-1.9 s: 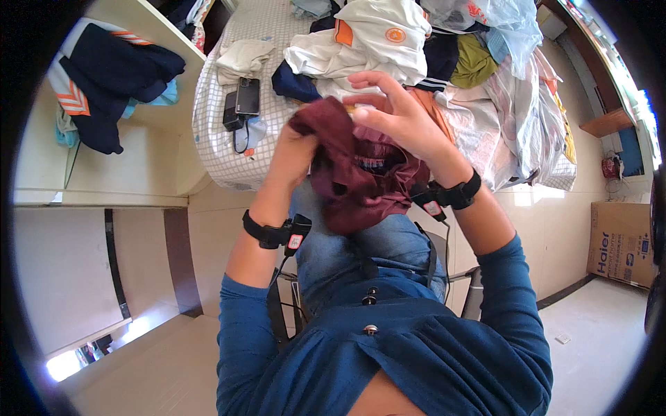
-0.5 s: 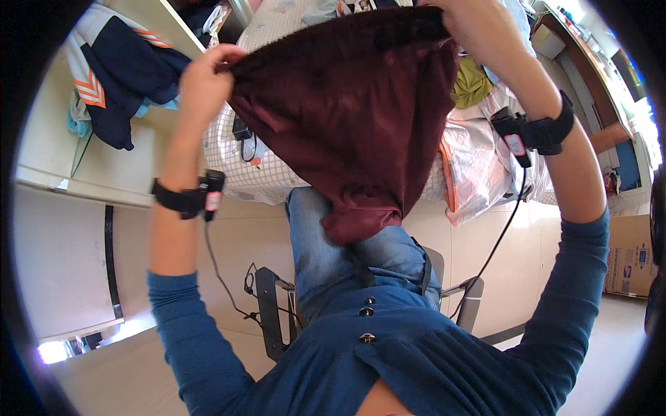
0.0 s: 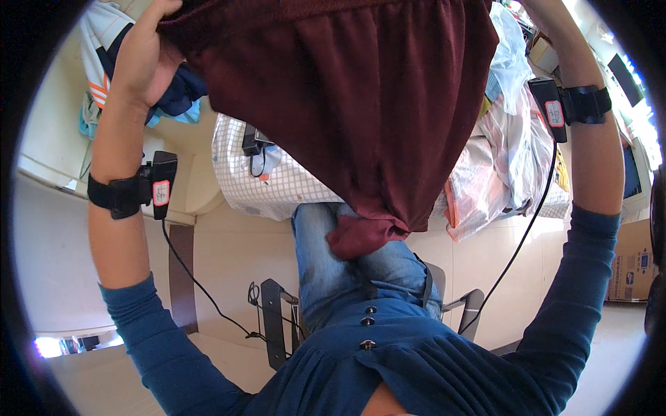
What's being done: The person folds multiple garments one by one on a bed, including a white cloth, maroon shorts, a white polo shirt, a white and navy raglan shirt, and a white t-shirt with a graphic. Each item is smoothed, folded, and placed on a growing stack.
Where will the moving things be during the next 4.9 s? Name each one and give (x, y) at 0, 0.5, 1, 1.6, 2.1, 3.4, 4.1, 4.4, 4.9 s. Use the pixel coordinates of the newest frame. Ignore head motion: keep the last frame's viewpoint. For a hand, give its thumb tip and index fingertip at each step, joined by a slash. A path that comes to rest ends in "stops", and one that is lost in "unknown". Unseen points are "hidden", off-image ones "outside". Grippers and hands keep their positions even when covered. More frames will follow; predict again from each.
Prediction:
maroon pants: (364, 109) (348, 126) (344, 125) (351, 118) (359, 136) (470, 108) (421, 61) (420, 207) (416, 220)
left hand: (168, 12)/outside (209, 92)/(209, 68) (200, 97)/(189, 73) (186, 94)/(190, 90) (296, 40)/(302, 33) (392, 133)/(394, 116) (255, 94)/(254, 67) (359, 241)/(364, 233) (334, 221)/(321, 218)
right hand: outside (469, 33)/outside (472, 29)/(474, 18) (480, 15)/(490, 17) (364, 15)/(370, 9) unknown

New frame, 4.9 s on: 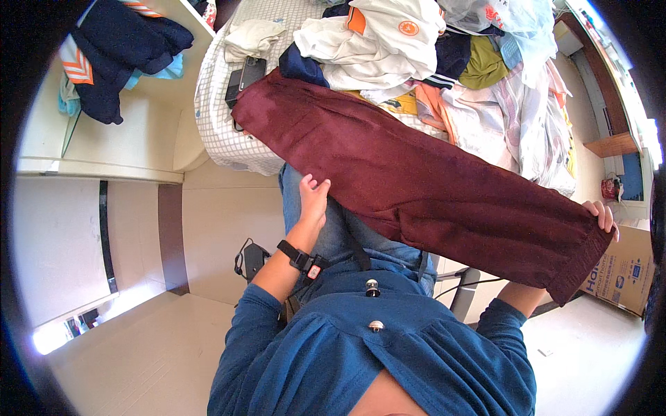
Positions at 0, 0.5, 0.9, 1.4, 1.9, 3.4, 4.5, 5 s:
maroon pants: (416, 187) (322, 130) (308, 132) (320, 138) (330, 141) (311, 125) (259, 61) (231, 22)
left hand: (326, 178)/(311, 174) (274, 143)/(272, 136) (269, 132)/(275, 126) (322, 174)/(320, 172) (350, 196)/(354, 187) (285, 154)/(284, 159) (241, 64)/(252, 60) (225, 58)/(221, 51)
right hand: (612, 232)/(614, 245) (405, 64)/(395, 51) (360, 101)/(368, 88) (403, 149)/(401, 149) (439, 139)/(429, 134) (366, 140)/(381, 141) (361, 134)/(353, 127) (382, 126)/(378, 122)

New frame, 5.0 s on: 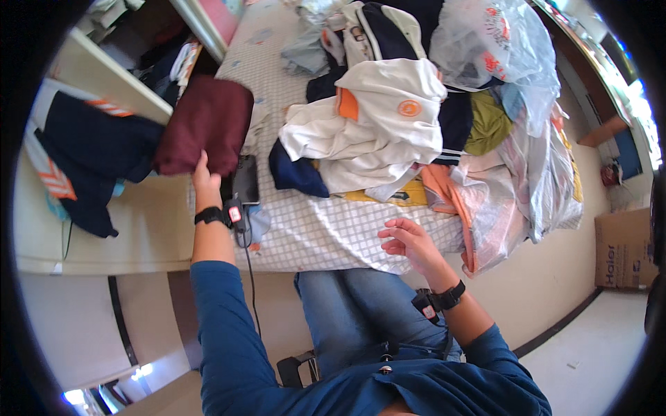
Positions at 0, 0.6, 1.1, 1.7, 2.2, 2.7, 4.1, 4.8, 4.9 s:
maroon pants: (206, 125) (224, 153) stops
white polo shirt with orange collar: (387, 123) (388, 152) (376, 226) (352, 246) (353, 238) (388, 214) (357, 228) stops
left hand: (210, 158)/(205, 148) (275, 197)/(277, 188) (356, 243)/(346, 224) (293, 296)/(279, 284) (374, 242)/(365, 219) (253, 262)/(242, 263) (310, 378)/(309, 368) stops
right hand: (393, 228)/(388, 223) (414, 189)/(408, 172) (403, 223)/(414, 205) (451, 266)/(451, 257) (447, 267)/(442, 254) (563, 239)/(580, 210) (451, 359)/(452, 352) (476, 397)/(479, 394) (501, 364)/(505, 361)

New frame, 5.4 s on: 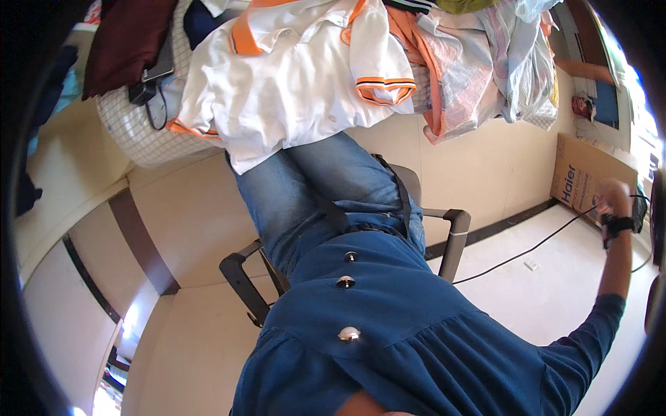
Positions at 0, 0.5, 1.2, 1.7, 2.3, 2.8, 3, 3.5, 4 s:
white polo shirt with orange collar: (297, 78) (297, 78) (297, 78) (293, 78) (284, 40) (281, 72) (281, 83) (280, 106) (290, 75)
left hand: (305, 302)/(307, 298) (196, 285)/(196, 270) (154, 83)/(156, 73) (226, 55)/(205, 38) unknown
right hand: (601, 203)/(606, 199) (486, 72)/(489, 71) (402, 46)/(405, 30) outside unknown

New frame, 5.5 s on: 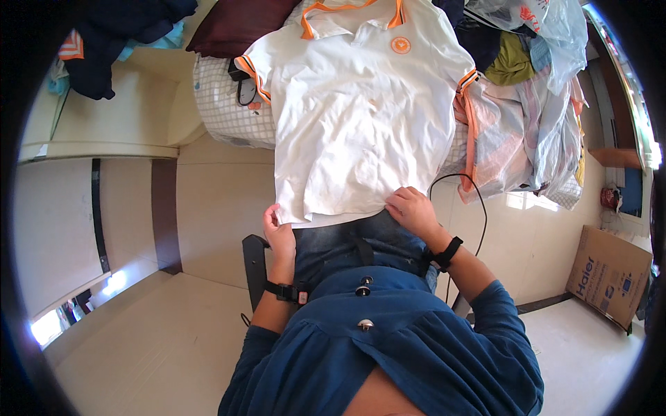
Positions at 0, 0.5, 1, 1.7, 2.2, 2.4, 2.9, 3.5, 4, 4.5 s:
left hand: (287, 216)/(277, 204) (281, 215)/(277, 210) (272, 213)/(270, 211) (284, 212)/(283, 211) (273, 213)/(276, 216) (264, 219)/(267, 220) (281, 200)/(268, 183) (273, 84)/(266, 82) (275, 88)/(263, 80) (303, 141)/(287, 127)
right hand: (391, 208)/(392, 204) (375, 216)/(377, 199) (394, 199)/(390, 189) (438, 204)/(434, 193) (462, 196)/(461, 190) (455, 216)/(451, 210) (400, 213)/(394, 196) (273, 91)/(277, 69) (271, 26)/(265, 8) (353, 36)/(372, 28)

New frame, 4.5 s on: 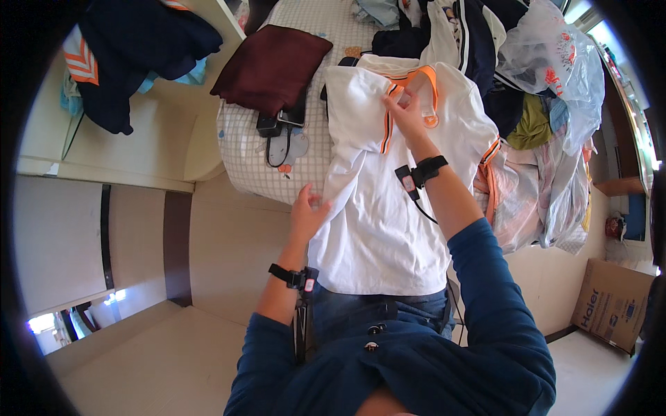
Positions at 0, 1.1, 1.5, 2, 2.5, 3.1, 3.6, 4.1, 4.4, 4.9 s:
white polo shirt with orange collar: (390, 182) (400, 182) (398, 180) (402, 178) (391, 184) (396, 192) (389, 180) (379, 178) (384, 189) (380, 193)
left hand: (331, 205)/(315, 188) (367, 251)/(370, 229) (370, 237)/(374, 224) (372, 236)/(376, 226) (361, 217)/(360, 204) (411, 137)/(405, 134) (351, 81)/(345, 74) (376, 248)/(378, 230) (348, 266)/(341, 242) (344, 302)/(351, 288)
right hand: (385, 99)/(402, 88) (487, 134)/(481, 140) (492, 139)/(487, 139) (491, 144)/(489, 143) (411, 172)/(412, 162) (445, 252)/(448, 242) (409, 301)/(405, 290) (424, 262)/(427, 249) (430, 292)/(430, 277) (434, 286)/(417, 284)

